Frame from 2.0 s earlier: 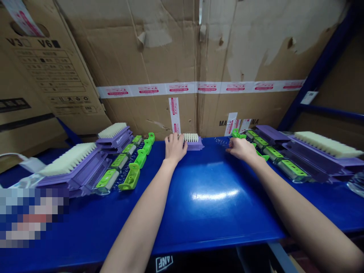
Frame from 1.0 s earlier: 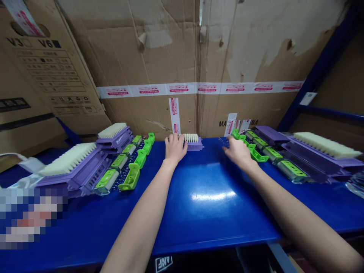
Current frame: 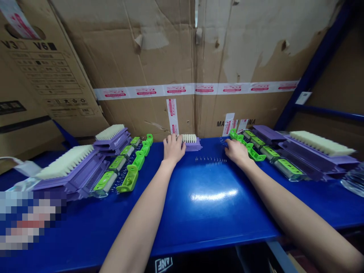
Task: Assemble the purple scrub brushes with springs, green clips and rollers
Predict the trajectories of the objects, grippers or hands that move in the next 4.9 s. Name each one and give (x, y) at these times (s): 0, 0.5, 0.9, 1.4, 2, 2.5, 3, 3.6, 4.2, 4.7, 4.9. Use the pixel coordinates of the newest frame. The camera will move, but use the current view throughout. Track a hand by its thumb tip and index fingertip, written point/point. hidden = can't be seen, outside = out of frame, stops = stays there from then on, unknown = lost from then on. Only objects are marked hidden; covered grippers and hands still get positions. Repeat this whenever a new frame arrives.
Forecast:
metal coil spring: (225, 142) (228, 142) (231, 141) (230, 141) (229, 141) (233, 146) stops
flat green clip plate: (289, 167) (289, 167) (289, 167) (289, 167) (289, 167) (287, 165) (286, 163) (284, 162) (286, 159) (266, 146) (225, 142)
right hand: (227, 147)/(226, 143) (229, 140)/(230, 136) (236, 145)/(236, 144) (234, 143)/(236, 144) (234, 139)/(237, 137) (266, 153)/(267, 153) (281, 162)/(284, 167) (286, 162)/(286, 163) (289, 161)/(285, 160) (267, 146)/(262, 143) (229, 141)/(223, 137)

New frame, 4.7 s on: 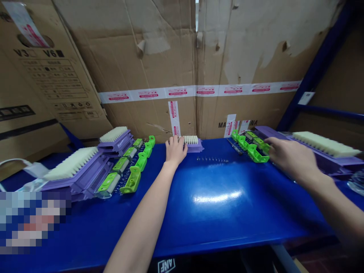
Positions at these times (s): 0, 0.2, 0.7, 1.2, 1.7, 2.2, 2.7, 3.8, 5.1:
metal coil spring: (212, 160) (212, 160) (212, 160) (201, 159) (205, 154) (204, 151) (202, 150) (202, 144) (216, 143)
flat green clip plate: (268, 147) (227, 143) (194, 143) (195, 148) (193, 150) stops
left hand: (186, 144)/(183, 138) (186, 144)/(183, 138) (193, 146)/(191, 146) (192, 149)/(190, 149) (192, 150)/(189, 150) (195, 150)/(195, 150) (199, 153)/(198, 146) (193, 143)/(193, 144) (195, 149)/(195, 151)
right hand: (270, 147)/(264, 144) (231, 142)/(225, 138) (199, 145)/(194, 139) (203, 163)/(202, 158) (204, 156)/(205, 155) (202, 152)/(202, 149) (204, 151)/(204, 152) (201, 148)/(205, 139) (200, 145)/(201, 145)

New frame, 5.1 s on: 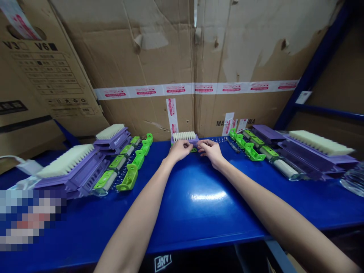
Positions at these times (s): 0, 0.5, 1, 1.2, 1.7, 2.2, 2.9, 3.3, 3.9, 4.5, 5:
metal coil spring: (213, 140) (213, 140) (212, 140) (211, 141) (211, 142) (208, 145) (208, 145) (207, 144) (206, 149) (202, 149) (200, 149)
left hand: (193, 147)/(192, 149) (192, 151)/(193, 151) (192, 150)/(193, 145) (193, 145)/(195, 144) (196, 148)/(197, 142) (194, 150)/(196, 139) (195, 150)/(197, 139) (194, 149)/(198, 141) (196, 150)/(199, 142) stops
right hand: (198, 143)/(199, 143) (198, 143)/(199, 144) (196, 144)/(197, 144) (194, 146)/(197, 145) (195, 147)/(197, 144) (195, 150)/(196, 145) (195, 149)/(196, 146) (195, 149)/(195, 145) (195, 151)/(194, 146) stops

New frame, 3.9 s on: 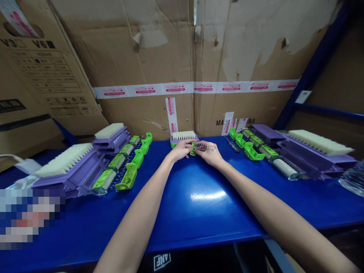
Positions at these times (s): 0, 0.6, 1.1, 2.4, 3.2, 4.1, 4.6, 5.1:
metal coil spring: (206, 148) (202, 148) (199, 148) (195, 148) (199, 148) (209, 136) (213, 136) (210, 138)
flat green clip plate: (193, 149) (193, 150) (193, 151) (194, 151) (195, 152) (196, 142) (201, 142) (203, 143)
left hand: (195, 149)/(198, 141) (196, 150)/(199, 142) (194, 153)/(200, 142) (195, 154)/(198, 143) (196, 156)/(200, 146) (198, 151)/(196, 140) (196, 147)/(190, 135) (184, 144)/(175, 133)
right hand: (194, 150)/(194, 146) (196, 151)/(193, 146) (195, 151)/(192, 146) (197, 152)/(193, 147) (196, 151)/(193, 149) (196, 146)/(197, 139) (200, 143)/(201, 139) (203, 143)/(204, 139)

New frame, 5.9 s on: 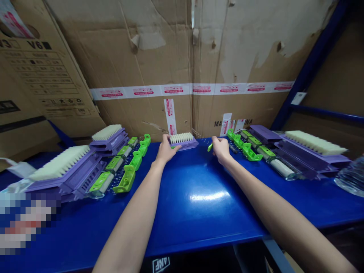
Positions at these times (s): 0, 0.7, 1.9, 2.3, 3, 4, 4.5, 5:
purple scrub brush: (183, 142) (185, 144) (187, 146) (186, 144) (192, 144) stops
metal coil spring: (200, 137) (204, 142) (204, 148) (204, 149) (205, 144) hidden hidden hidden
flat green clip plate: (210, 147) (216, 148) (211, 157) (210, 149) (208, 144) (206, 142) (204, 139) (198, 140)
left hand: (180, 146)/(172, 137) (187, 149)/(179, 141) (190, 152)/(181, 138) (188, 151)/(179, 138) (190, 153)/(187, 139) (190, 148)/(189, 135) (190, 150)/(185, 135) (197, 153)/(190, 132)
right hand: (212, 137)/(213, 145) (211, 139)/(214, 142) (201, 148)/(204, 145) (207, 156)/(206, 145) (207, 149)/(205, 135) (205, 145)/(202, 136) (199, 141)/(201, 131) (199, 144)/(192, 132)

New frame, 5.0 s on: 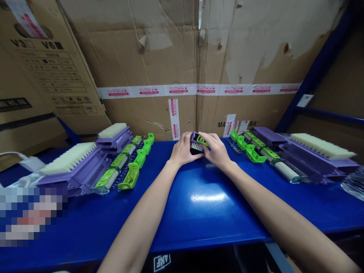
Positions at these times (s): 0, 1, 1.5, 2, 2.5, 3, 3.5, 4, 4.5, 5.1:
purple scrub brush: (196, 143) (197, 140) (197, 141) (198, 141) (198, 141) (196, 140) (192, 138) stops
flat green clip plate: (202, 140) (199, 139) (198, 139) (198, 141) (198, 142) (198, 141) (193, 139) (190, 136) stops
white roller in clear housing: (288, 172) (288, 172) (288, 172) (288, 172) (288, 172) (288, 172) (288, 172) hidden hidden (213, 147)
left hand: (201, 153)/(194, 132) (195, 143)/(194, 134) (195, 144)/(194, 135) (193, 145)/(194, 136) (195, 146)/(195, 136) (194, 145)/(193, 137) (191, 144)/(188, 136) (189, 142)/(185, 135) stops
right hand: (203, 144)/(196, 132) (204, 141)/(200, 136) (202, 143)/(198, 136) (201, 144)/(198, 136) (201, 144)/(200, 138) (203, 144)/(202, 134) (200, 142)/(194, 135) (263, 161)/(262, 165) unknown

